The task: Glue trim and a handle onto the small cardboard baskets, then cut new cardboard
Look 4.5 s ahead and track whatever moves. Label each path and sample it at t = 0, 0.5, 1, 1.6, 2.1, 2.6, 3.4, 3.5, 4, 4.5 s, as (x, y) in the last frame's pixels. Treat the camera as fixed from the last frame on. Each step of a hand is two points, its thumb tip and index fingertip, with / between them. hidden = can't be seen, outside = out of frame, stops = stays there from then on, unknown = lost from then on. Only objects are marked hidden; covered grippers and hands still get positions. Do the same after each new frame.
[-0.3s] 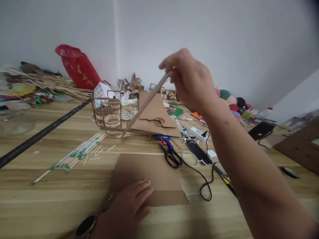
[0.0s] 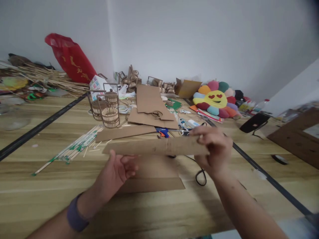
long narrow cardboard strip: (156, 146) (135, 157) (146, 177) (147, 171) (145, 167) (145, 169) (146, 169) stops
left hand: (117, 152)/(135, 158) (131, 154)/(129, 169) (98, 173)/(101, 170) (120, 180)/(130, 170) (116, 171)/(123, 167) (115, 175)/(122, 172) (114, 173)/(124, 173) (114, 173)/(124, 173) (115, 173)/(124, 172) (114, 172)/(121, 168)
right hand: (194, 139)/(195, 145) (176, 164)/(171, 159) (172, 172)/(161, 167) (170, 177)/(162, 166) (168, 170)/(163, 162) (167, 170)/(163, 162) (172, 169)/(168, 162) (174, 169)/(169, 162) (179, 168)/(172, 162) (179, 166)/(173, 162)

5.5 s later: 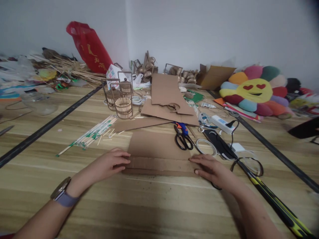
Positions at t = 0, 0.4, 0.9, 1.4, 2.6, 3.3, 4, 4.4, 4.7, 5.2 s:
long narrow cardboard strip: (159, 165) (159, 165) (160, 166) (160, 165) (259, 152) (159, 164) (162, 165) stops
left hand: (125, 166)/(131, 164) (125, 167)/(131, 167) (126, 167)/(130, 169) (125, 167)/(131, 166) (172, 162)/(177, 160) (132, 161)/(139, 158) (133, 163)/(141, 159) (132, 167)/(143, 160) stops
right hand: (195, 170)/(188, 161) (195, 171)/(187, 161) (195, 171)/(187, 161) (195, 172)/(189, 162) (165, 200)/(168, 190) (183, 169)/(178, 160) (188, 169)/(188, 164) (189, 171)/(187, 164) stops

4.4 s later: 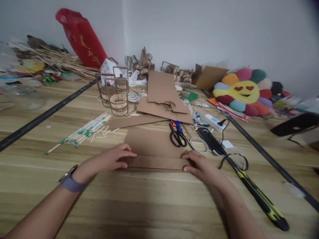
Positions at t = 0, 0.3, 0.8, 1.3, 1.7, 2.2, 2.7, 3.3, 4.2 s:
left hand: (127, 164)/(138, 157) (127, 165)/(137, 158) (126, 164)/(138, 159) (125, 165)/(138, 159) (120, 164)/(134, 158) (120, 165)/(134, 159) (120, 164)/(134, 159) (117, 164)/(131, 161) (130, 163)/(142, 167)

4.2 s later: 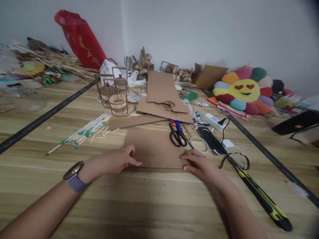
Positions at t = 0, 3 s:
left hand: (130, 163)/(142, 167) (146, 160)/(166, 163)
right hand: (183, 166)/(179, 159) (191, 166)/(181, 159)

